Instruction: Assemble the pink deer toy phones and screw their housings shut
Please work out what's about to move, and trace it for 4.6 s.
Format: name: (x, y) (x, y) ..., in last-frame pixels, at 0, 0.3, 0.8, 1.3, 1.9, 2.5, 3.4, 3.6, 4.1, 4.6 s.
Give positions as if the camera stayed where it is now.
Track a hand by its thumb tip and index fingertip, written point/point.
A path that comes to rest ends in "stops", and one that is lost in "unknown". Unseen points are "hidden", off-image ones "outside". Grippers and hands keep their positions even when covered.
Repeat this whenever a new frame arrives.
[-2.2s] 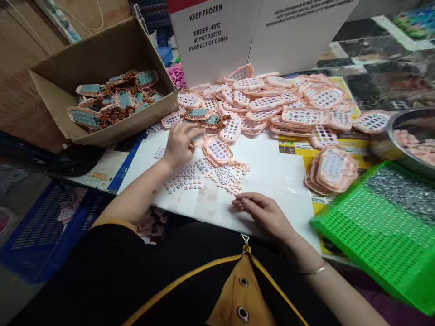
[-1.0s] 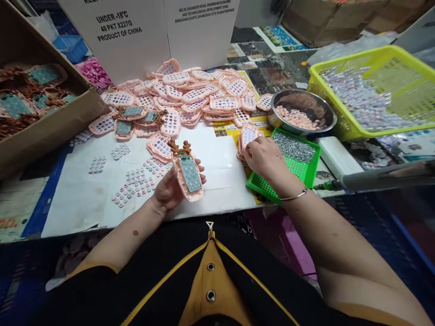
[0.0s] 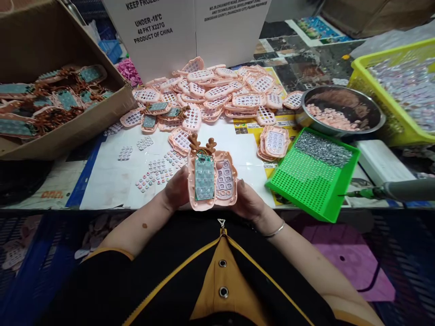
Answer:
pink deer housing with antlers and circuit board: (203, 178) (200, 174) (209, 167) (210, 186) (208, 176) (219, 176) (232, 166) (243, 176) (267, 178) (277, 177)
pink keypad front shell: (225, 178) (225, 170) (220, 168) (227, 184) (227, 177) hidden hidden hidden (276, 184) hidden
left hand: (185, 164)/(217, 162) (195, 168)/(210, 164) (225, 177)/(216, 161) (213, 174)/(223, 168) (218, 172)/(220, 160) (222, 169)/(221, 159) (250, 181)/(238, 158) (260, 179)/(252, 174) (273, 199)/(265, 173) (300, 180)/(285, 177)
right hand: (236, 179)/(209, 177) (228, 179)/(218, 167) (212, 186)/(213, 167) (221, 199)/(209, 192) (216, 191)/(209, 171) (219, 187)/(219, 166) (235, 178)/(228, 163) (244, 182)/(232, 165) (274, 178)/(243, 170) (267, 199)/(253, 202)

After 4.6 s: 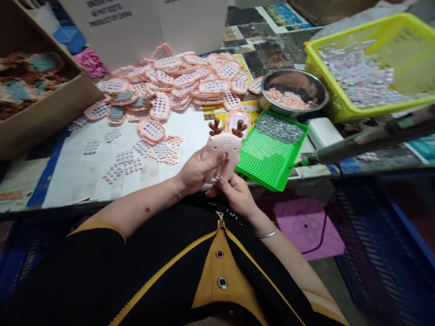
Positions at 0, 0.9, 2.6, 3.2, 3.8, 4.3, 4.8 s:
pink deer housing with antlers and circuit board: (224, 156) (250, 162) (249, 164) stops
electric screwdriver: (367, 141) (387, 110) (355, 119) (347, 101) (375, 123) (366, 119) (374, 113)
left hand: (230, 153)/(231, 155) (263, 155)/(261, 153) (260, 159)/(261, 156) (263, 160)/(262, 156) (261, 159)/(261, 156) (263, 158)/(261, 156) (261, 162)/(261, 158)
right hand: (217, 177)/(212, 183) (340, 121)/(326, 125) (363, 128)/(329, 130) (328, 116)/(331, 123) (327, 122)/(329, 124) (315, 122)/(333, 119) (399, 117)/(374, 111)

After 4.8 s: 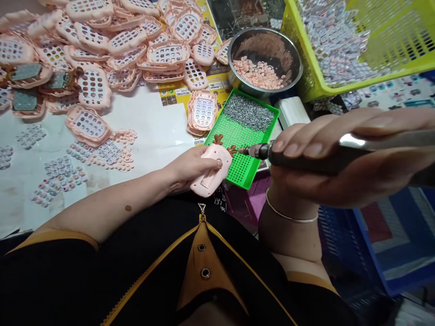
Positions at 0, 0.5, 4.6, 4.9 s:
pink deer housing with antlers and circuit board: (212, 170) (211, 172) (218, 190) (220, 190)
electric screwdriver: (353, 154) (324, 144) (374, 275) hidden
left hand: (224, 165)/(225, 159) (225, 167)/(224, 161) (225, 215)/(209, 205) (227, 216)/(209, 208)
right hand: (386, 158)/(349, 130) (283, 148)/(280, 127) unknown

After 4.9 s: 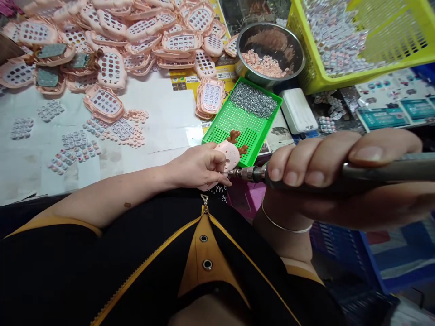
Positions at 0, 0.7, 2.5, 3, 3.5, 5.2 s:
pink deer housing with antlers and circuit board: (225, 160) (212, 145) (213, 129) (214, 129) (216, 130) (148, 127)
electric screwdriver: (353, 174) (351, 194) (331, 102) (317, 114) (289, 140) (267, 141)
left hand: (230, 185)/(214, 176) (214, 137)/(220, 126) (220, 124)/(215, 109) (221, 120)/(221, 122) (223, 122)/(222, 120) (131, 120)/(152, 117)

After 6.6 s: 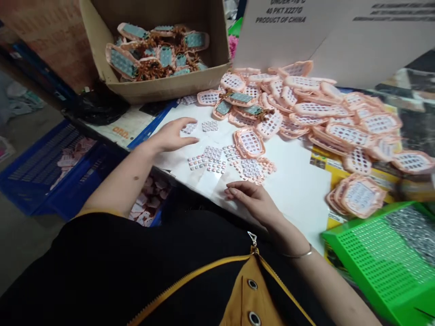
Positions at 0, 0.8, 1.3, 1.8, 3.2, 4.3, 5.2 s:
pink deer housing with antlers and circuit board: (252, 111) hidden hidden (247, 159) (260, 185) (281, 180) (294, 199)
pink keypad front shell: (358, 196) (358, 196) (358, 196) (358, 196) (358, 196) (289, 185) (300, 208)
pink deer housing with antlers and circuit board: (240, 99) (236, 104) (223, 130) (232, 130) stops
pink deer housing with antlers and circuit board: (222, 109) (210, 126) (202, 138) hidden (208, 137) stops
left hand: (197, 141)/(196, 121) (224, 117)/(229, 100) (206, 142)/(211, 120) (229, 132)/(233, 130) (261, 166)/(279, 180) (288, 165)/(292, 169) (306, 196)/(305, 195)
right hand: (230, 189)/(226, 187) (245, 120)/(245, 103) (248, 146)/(242, 137) (262, 168)/(253, 156) (290, 188)/(317, 167) (282, 212)/(277, 204) (320, 232)/(281, 194)

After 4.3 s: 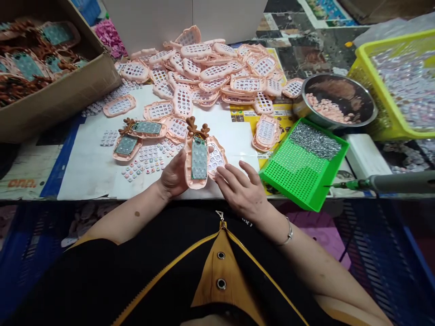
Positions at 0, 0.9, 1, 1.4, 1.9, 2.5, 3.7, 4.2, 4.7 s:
pink deer housing with antlers and circuit board: (198, 160) (211, 172) (206, 168) (209, 166) (216, 165) (211, 176) (225, 169) (241, 173) (240, 166)
pink keypad front shell: (215, 158) (229, 173) (226, 170) (218, 167) (226, 165) hidden hidden hidden hidden
left hand: (187, 147)/(207, 144) (208, 169)/(223, 162) (212, 166)/(219, 159) (225, 172)/(218, 154) (231, 183)/(221, 153) (222, 178)/(218, 163) (242, 169)/(234, 161) (253, 182)/(245, 169) (241, 177)/(231, 165)
right hand: (219, 183)/(212, 180) (240, 189)/(214, 168) (229, 189)/(215, 167) (207, 193)/(211, 160) (211, 194)/(208, 161) (212, 189)/(209, 184) (229, 177)/(220, 174) (239, 178)/(222, 161) (247, 169)/(226, 163)

